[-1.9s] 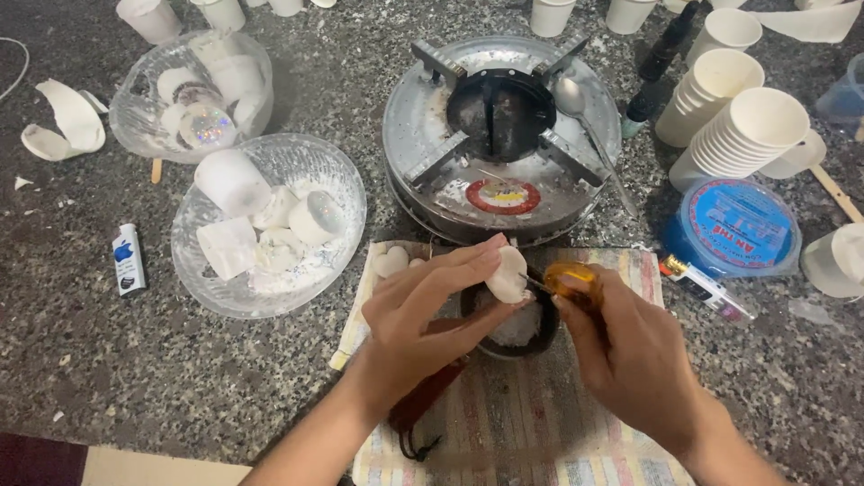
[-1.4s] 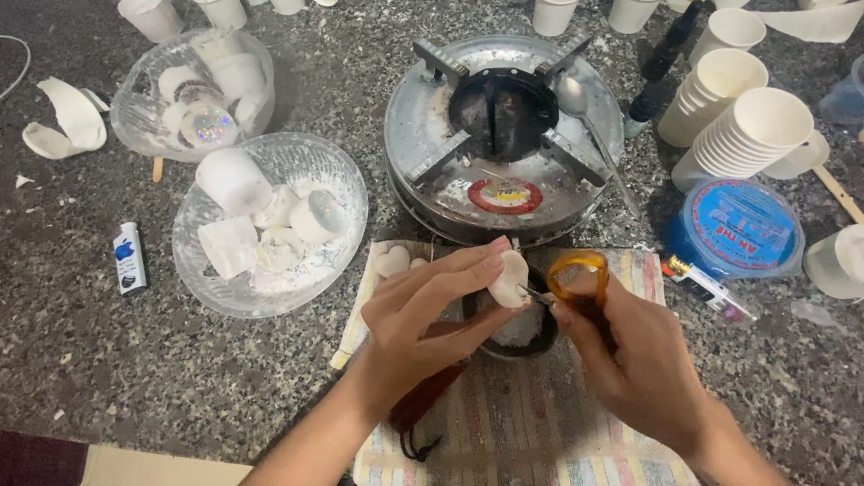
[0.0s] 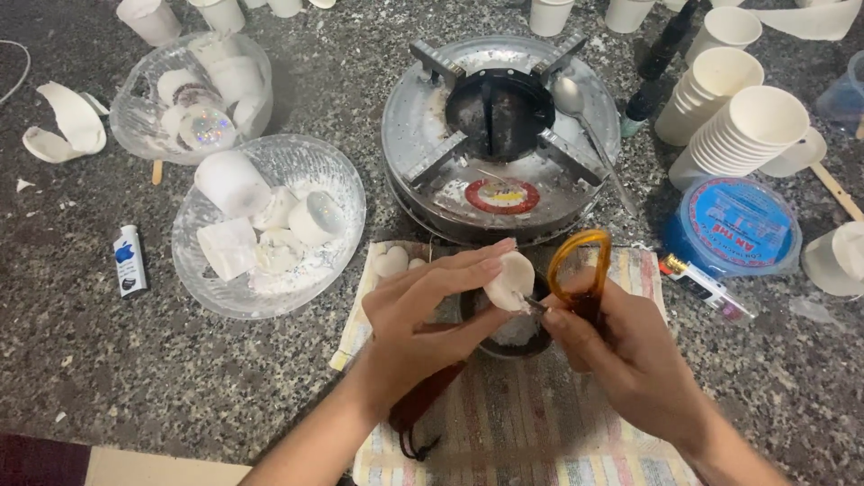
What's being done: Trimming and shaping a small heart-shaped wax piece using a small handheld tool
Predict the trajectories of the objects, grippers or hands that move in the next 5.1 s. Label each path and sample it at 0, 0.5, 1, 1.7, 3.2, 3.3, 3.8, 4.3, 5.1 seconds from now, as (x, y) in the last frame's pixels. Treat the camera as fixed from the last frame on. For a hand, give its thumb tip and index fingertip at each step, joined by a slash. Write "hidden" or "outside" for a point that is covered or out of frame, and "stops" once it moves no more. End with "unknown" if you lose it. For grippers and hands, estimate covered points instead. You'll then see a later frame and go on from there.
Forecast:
white heart-shaped wax piece: (510, 281) (523, 285) (524, 278) (529, 290) (523, 282) (523, 282) (520, 283) (524, 277) (524, 285)
small metal tool with orange loop handle: (578, 282) (601, 275) (575, 290) (579, 286) (575, 281) (575, 282) (578, 281) (594, 273) (572, 291)
left hand: (517, 302)/(501, 270) (532, 316)/(518, 261) (520, 300)/(523, 253) (522, 307)/(533, 261) (518, 301)/(527, 255) (516, 300)/(525, 254) (513, 298)/(525, 257) (519, 297)/(525, 254) (516, 301)/(530, 260)
right hand: (553, 314)/(555, 324) (584, 296)/(582, 285) (574, 313)/(572, 283) (584, 310)/(577, 275) (581, 306)/(576, 277) (581, 305)/(577, 275) (572, 307)/(589, 305) (587, 296)/(601, 301) (574, 311)/(573, 298)

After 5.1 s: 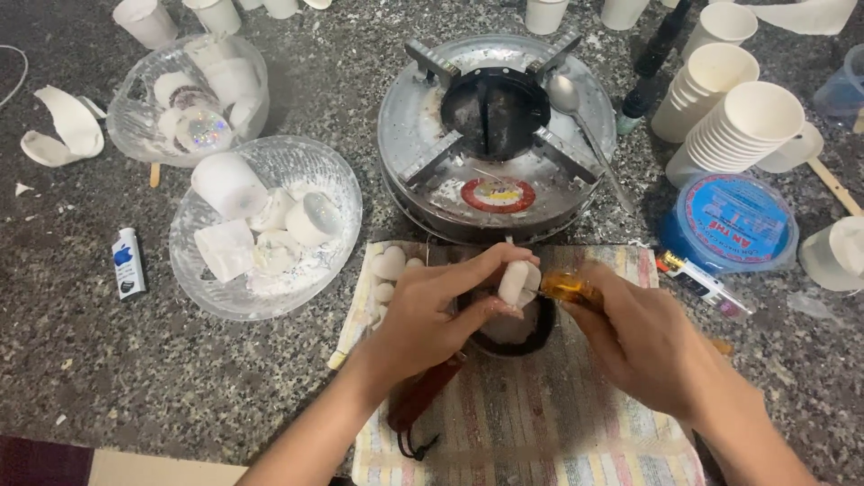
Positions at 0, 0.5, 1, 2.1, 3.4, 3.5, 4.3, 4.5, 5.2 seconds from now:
small metal tool with orange loop handle: (568, 289) (575, 280) (570, 292) (576, 282) (576, 285) (581, 283) (620, 265) (615, 263) (623, 261)
left hand: (512, 300)/(526, 258) (516, 303)/(529, 262) (511, 306)/(530, 268) (519, 306)/(506, 270) (512, 299)/(499, 280) (518, 301)/(506, 282) (524, 301)/(518, 244) (530, 303)/(527, 244) (529, 302)/(513, 233)
right hand: (570, 308)/(570, 296) (577, 297)/(571, 275) (573, 313)/(576, 302) (560, 302)/(575, 298) (556, 306)/(552, 296) (558, 303)/(561, 308) (586, 288)/(595, 296) (580, 290)/(592, 288) (589, 283)/(601, 286)

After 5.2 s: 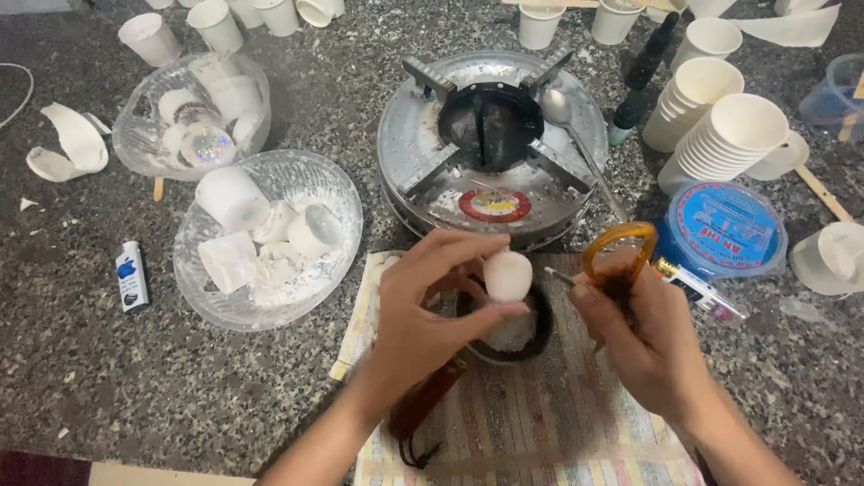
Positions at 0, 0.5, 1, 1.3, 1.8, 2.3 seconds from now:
white heart-shaped wax piece: (508, 277) (518, 280) (517, 292) stops
small metal tool with orange loop handle: (616, 267) (592, 294) (582, 308) (578, 304) (574, 292) (588, 295)
left hand: (524, 308)/(508, 242) (507, 286)/(532, 242) (507, 293)/(538, 277) (504, 292)/(537, 282) (503, 296)/(539, 282) (504, 297)/(535, 275)
right hand: (583, 289)/(595, 293) (587, 302)/(575, 283) (621, 309)/(567, 284) (590, 299)/(561, 288) (567, 308)/(562, 303) (585, 297)/(565, 285)

